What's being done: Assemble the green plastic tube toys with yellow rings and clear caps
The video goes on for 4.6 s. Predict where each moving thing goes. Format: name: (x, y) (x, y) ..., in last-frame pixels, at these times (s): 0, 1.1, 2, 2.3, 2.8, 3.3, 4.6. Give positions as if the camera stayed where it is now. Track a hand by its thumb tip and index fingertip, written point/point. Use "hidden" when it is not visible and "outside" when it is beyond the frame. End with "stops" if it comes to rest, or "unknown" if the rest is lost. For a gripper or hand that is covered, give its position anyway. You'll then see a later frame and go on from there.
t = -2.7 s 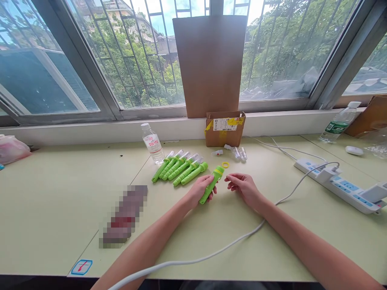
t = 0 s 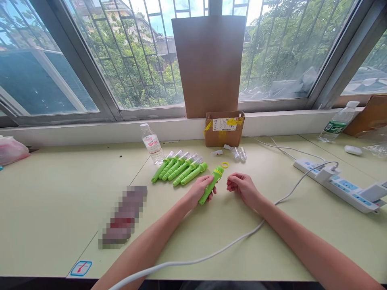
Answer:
white insert with red dot: (218, 152) (218, 152) (218, 152) (218, 152) hidden hidden (228, 174)
left hand: (215, 176)/(217, 183) (215, 176)/(217, 184) (215, 175)/(217, 183) (215, 176)/(216, 183) (215, 176)/(216, 184) (215, 176)/(216, 184) (217, 187)/(215, 184)
right hand: (228, 177)/(228, 181) (238, 177)/(241, 180) (225, 173)/(225, 175) (220, 172)/(220, 159) (215, 163)/(212, 152) (218, 162)/(213, 159) (231, 170)/(231, 169)

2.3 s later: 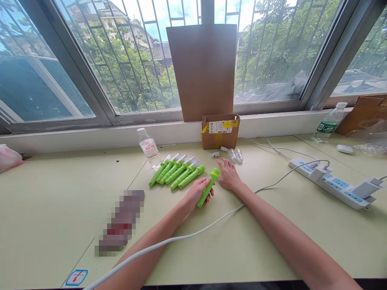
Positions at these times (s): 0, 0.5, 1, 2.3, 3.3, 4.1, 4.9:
white insert with red dot: (215, 155) hidden hidden (225, 176) (230, 183) (232, 179) (234, 181)
left hand: (212, 178)/(213, 185) (212, 178)/(214, 186) (212, 178)/(214, 186) (214, 188)/(213, 186) (216, 192)/(215, 187) stops
right hand: (217, 174)/(217, 161) (212, 165)/(209, 154) (216, 164)/(210, 161) (228, 172)/(227, 170) (227, 172)/(235, 183) (230, 167)/(229, 161) (230, 163)/(226, 161)

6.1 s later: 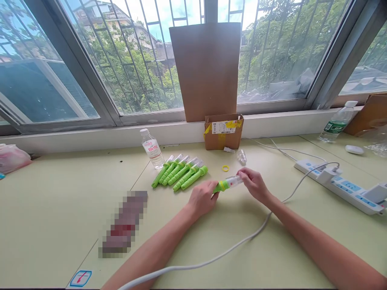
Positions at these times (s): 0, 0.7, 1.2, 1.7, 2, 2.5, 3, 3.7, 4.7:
clear plastic cap: (236, 180) (234, 190) (235, 190) stops
left hand: (216, 192)/(217, 187) (213, 194)/(218, 190) (216, 191)/(212, 185) (219, 195)/(210, 194) (217, 191)/(210, 190) (220, 195)/(209, 190) (216, 187)/(208, 189) (216, 189)/(209, 184) (210, 185)/(210, 186)
right hand: (240, 173)/(238, 179) (226, 197)/(229, 188) (227, 195)/(226, 188) (227, 196)/(226, 188) (227, 194)/(226, 188) (226, 194)/(222, 187) (229, 191)/(225, 185) stops

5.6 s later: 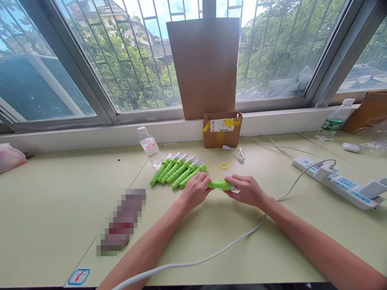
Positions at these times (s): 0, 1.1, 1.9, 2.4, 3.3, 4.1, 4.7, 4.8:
left hand: (213, 187)/(210, 185) (213, 187)/(209, 185) (214, 184)/(201, 189) (216, 187)/(206, 182) (216, 192)/(209, 199) (215, 190)/(213, 200) (218, 194)/(214, 198) (219, 195)/(214, 198)
right hand: (227, 189)/(225, 183) (227, 191)/(226, 186) (229, 187)/(227, 183) (229, 189)/(228, 185) (233, 189)/(230, 189) (231, 185)/(227, 185) (235, 190)/(230, 189) (235, 192)/(229, 191)

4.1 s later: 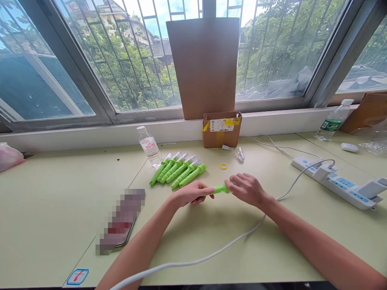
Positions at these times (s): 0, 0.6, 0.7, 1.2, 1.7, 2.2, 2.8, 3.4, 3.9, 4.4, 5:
green plastic tube with yellow ring: (216, 190) (215, 189) (216, 190) (215, 195) (219, 192) (216, 195) (215, 191) (216, 191) (217, 201) (219, 194) (219, 197)
left hand: (215, 189)/(213, 200) (218, 194)/(214, 197) (218, 195)/(214, 198) (220, 207)/(209, 207) (210, 194)/(210, 196) (214, 205)/(209, 207) (208, 194)/(206, 197) (209, 194)/(209, 197) (223, 216)/(217, 218) (211, 199)/(214, 190) (216, 205)/(214, 209)
right hand: (231, 184)/(227, 184) (235, 189)/(229, 188) (235, 191)/(229, 190) (231, 184)/(226, 186) (239, 191)/(234, 191) (232, 181)/(228, 184) (235, 185)/(231, 188) (238, 188)/(232, 189) (230, 183)/(227, 185) (239, 188)/(234, 189) (233, 180)/(231, 185)

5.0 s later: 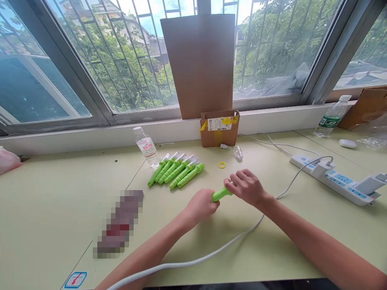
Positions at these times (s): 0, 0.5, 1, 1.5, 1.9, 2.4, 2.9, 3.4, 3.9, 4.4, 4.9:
green plastic tube with yellow ring: (216, 196) (214, 191) (215, 190) (209, 179) (205, 174) (196, 175) (195, 171) (186, 177) stops
green plastic tube: (190, 176) (190, 176) (190, 176) (190, 176) (200, 184) (212, 194) (214, 191) (214, 191) (212, 184) stops
clear plastic cap: hidden hidden hidden (222, 171) (221, 161) (206, 166) (203, 164) stops
left hand: (214, 204)/(212, 208) (209, 194)/(208, 196) (206, 192)/(207, 193) (208, 183)/(201, 183) (206, 178)/(200, 181) (196, 179)/(194, 175) (189, 176)/(191, 175) (207, 179)/(202, 180) (207, 191)/(210, 184) (209, 188)/(206, 187) (209, 188)/(206, 187)
right hand: (231, 179)/(229, 184) (233, 180)/(230, 183) (233, 184)/(228, 186) (231, 177)/(224, 166) (230, 177)/(225, 167) (222, 196)/(212, 191) (224, 194)/(214, 188) (223, 191)/(214, 185) (225, 182)/(221, 176) (224, 179)/(221, 168) (226, 178)/(221, 170)

